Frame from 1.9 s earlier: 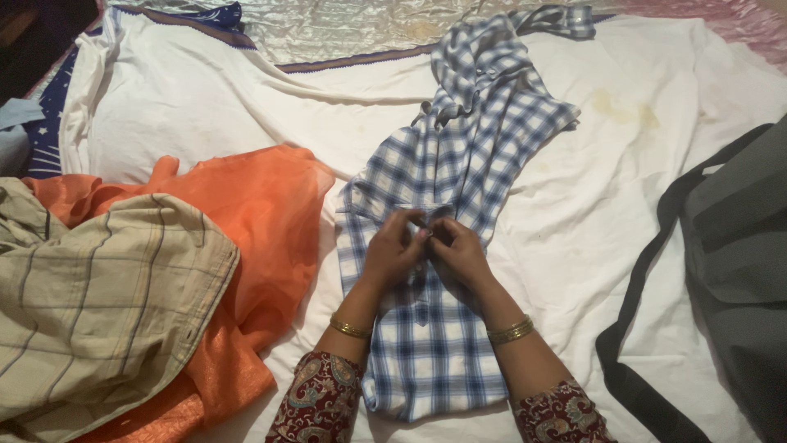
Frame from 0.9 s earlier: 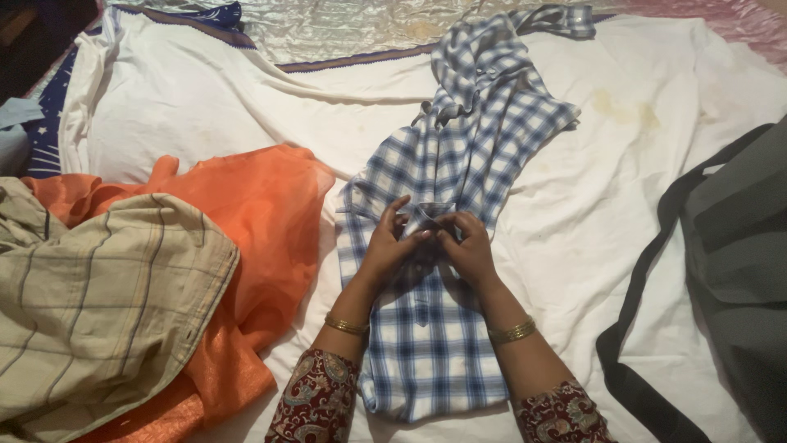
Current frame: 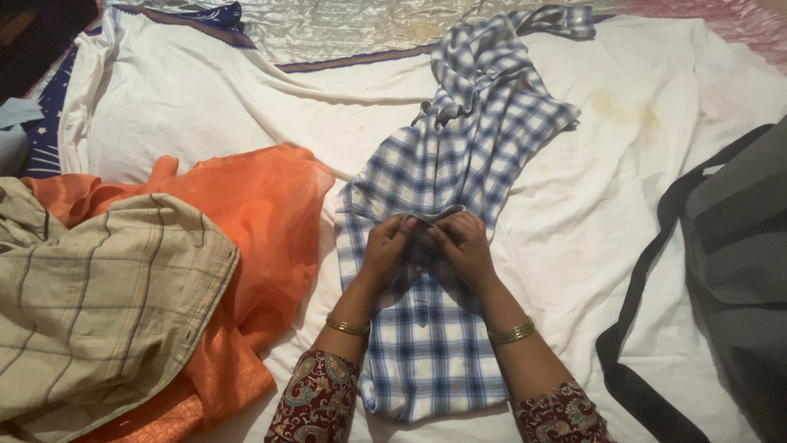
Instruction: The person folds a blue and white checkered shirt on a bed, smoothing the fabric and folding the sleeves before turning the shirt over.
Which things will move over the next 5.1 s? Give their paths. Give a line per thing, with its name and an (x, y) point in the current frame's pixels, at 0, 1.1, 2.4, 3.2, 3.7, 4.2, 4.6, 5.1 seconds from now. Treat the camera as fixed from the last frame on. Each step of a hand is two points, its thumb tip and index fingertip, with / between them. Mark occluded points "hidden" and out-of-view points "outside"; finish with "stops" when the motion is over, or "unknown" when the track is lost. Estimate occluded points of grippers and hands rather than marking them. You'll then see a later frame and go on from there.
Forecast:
left hand: (410, 220)/(423, 227) (427, 237)/(413, 198) (411, 228)/(409, 211) (418, 230)/(416, 223) (416, 228)/(409, 213) (419, 226)/(408, 208) (419, 232)/(413, 222) (413, 230)/(395, 216)
right hand: (432, 233)/(434, 231) (442, 231)/(442, 215) (448, 223)/(450, 217) (439, 230)/(441, 225) (450, 220)/(451, 216) (432, 235)/(440, 218) (441, 226)/(451, 216) (438, 235)/(441, 217)

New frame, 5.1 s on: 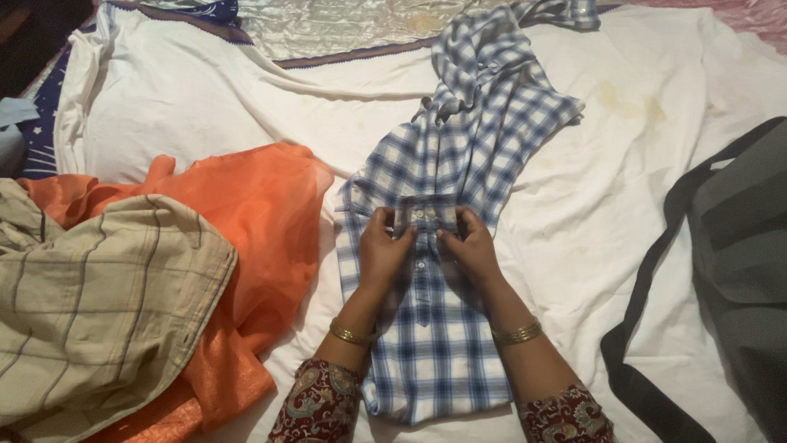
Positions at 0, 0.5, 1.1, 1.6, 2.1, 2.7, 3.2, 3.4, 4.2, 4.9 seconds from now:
left hand: (414, 227)/(395, 213) (409, 220)/(402, 216) (414, 224)/(409, 218) (415, 225)/(410, 218) (419, 226)/(415, 222) (422, 237)/(413, 225) (424, 229)/(400, 214) (403, 219)/(395, 208) (432, 240)/(418, 215) (427, 254)/(424, 226)
right hand: (439, 232)/(442, 213) (434, 236)/(435, 218) (443, 225)/(443, 218) (442, 225)/(443, 219) (439, 226)/(440, 220) (442, 231)/(442, 227) (427, 256)/(424, 225) (425, 250)/(421, 226) (439, 239)/(440, 232) (431, 244)/(437, 228)

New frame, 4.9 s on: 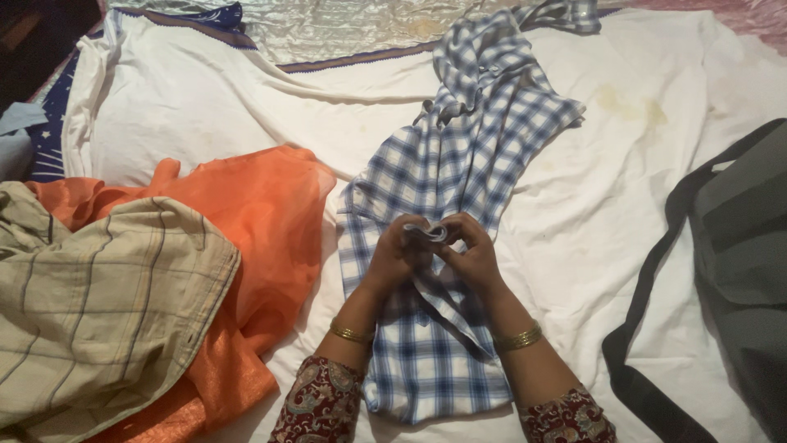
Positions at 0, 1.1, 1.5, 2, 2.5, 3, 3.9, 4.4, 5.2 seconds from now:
left hand: (429, 256)/(425, 229) (429, 257)/(433, 240) (438, 255)/(435, 242) (447, 264)/(436, 248) (450, 272)/(442, 254) (447, 271)/(443, 244) (434, 246)/(432, 244) (425, 243)/(427, 240) (441, 252)/(433, 248)
right hand: (432, 247)/(438, 231) (436, 239)/(439, 240) (429, 252)/(446, 246) (452, 227)/(449, 238) (460, 223)/(453, 237) (438, 243)/(446, 247) (439, 233)/(444, 239) (449, 230)/(451, 227) (452, 249)/(452, 241)

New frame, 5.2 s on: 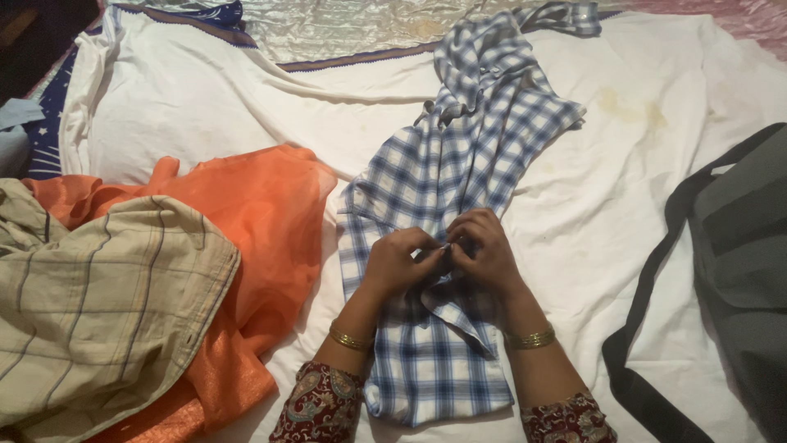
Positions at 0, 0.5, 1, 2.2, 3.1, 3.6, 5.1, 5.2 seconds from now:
blue and white checkered shirt: (445, 190) (445, 189) (447, 191) (445, 188) (443, 190) (443, 192) (436, 257) (437, 258)
left hand: (442, 252)/(434, 248) (440, 254)/(432, 253) (436, 252)/(432, 246) (412, 231)/(412, 228) (401, 225)/(383, 206) (399, 231)/(382, 204) (377, 436)/(359, 428) (375, 442)/(356, 434)
right hand: (453, 248)/(454, 241) (478, 237)/(478, 235) (464, 245)/(467, 228) (449, 241)/(460, 212) (456, 222)/(464, 203) (451, 223)/(462, 205) (495, 401)/(507, 398) (501, 401)/(512, 403)

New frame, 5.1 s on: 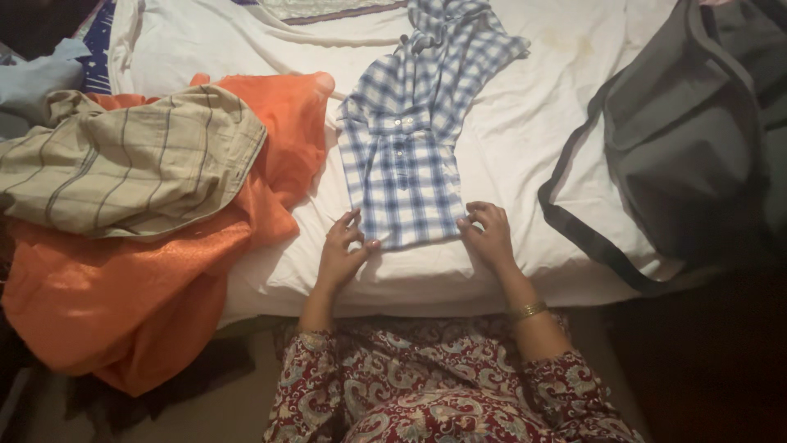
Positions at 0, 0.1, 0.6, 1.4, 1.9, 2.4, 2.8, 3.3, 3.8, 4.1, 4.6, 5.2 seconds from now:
left hand: (377, 245)/(364, 245) (376, 249)/(362, 250) (374, 259)/(361, 261) (369, 261)/(361, 261) (371, 255)/(364, 257) (371, 255)/(364, 259) (369, 259)/(363, 265) (371, 259)/(365, 260) (369, 253)/(366, 259) (372, 263)/(364, 267) (418, 227)/(414, 212) (415, 227)/(384, 206)
right hand: (459, 223)/(468, 224) (464, 224)/(472, 227) (469, 234)/(476, 235) (471, 234)/(476, 234) (468, 234)/(474, 234) (470, 235)/(475, 236) (473, 240)/(476, 242) (470, 237)/(474, 237) (467, 236)/(471, 239) (471, 240)/(476, 242) (411, 246)/(410, 224) (419, 240)/(437, 207)

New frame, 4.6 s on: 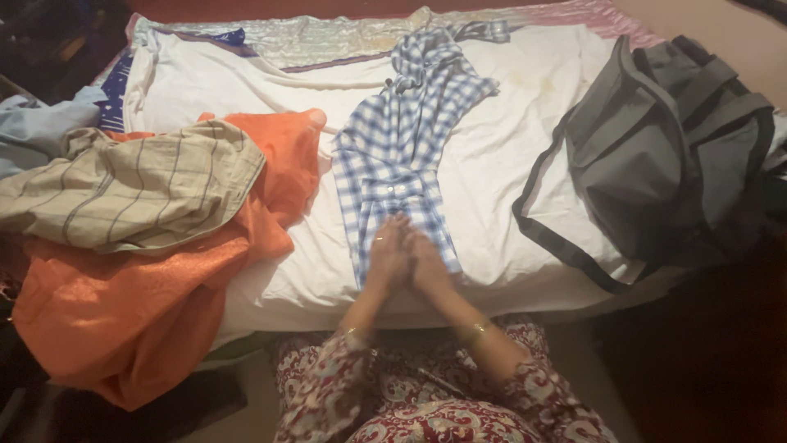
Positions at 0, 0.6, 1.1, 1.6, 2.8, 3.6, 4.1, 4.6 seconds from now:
left hand: (406, 237)/(404, 225) (405, 240)/(377, 222) (404, 243)/(375, 224) (404, 244)/(376, 224) (404, 251)/(376, 225) (407, 257)/(376, 232) (405, 258)/(375, 232) (394, 195)/(382, 178)
right hand: (401, 258)/(400, 238) (409, 254)/(425, 223) (406, 256)/(426, 224) (405, 257)/(426, 225) (396, 218)/(417, 195) (388, 199)/(409, 179) (386, 190)/(406, 170) (402, 187)/(412, 170)

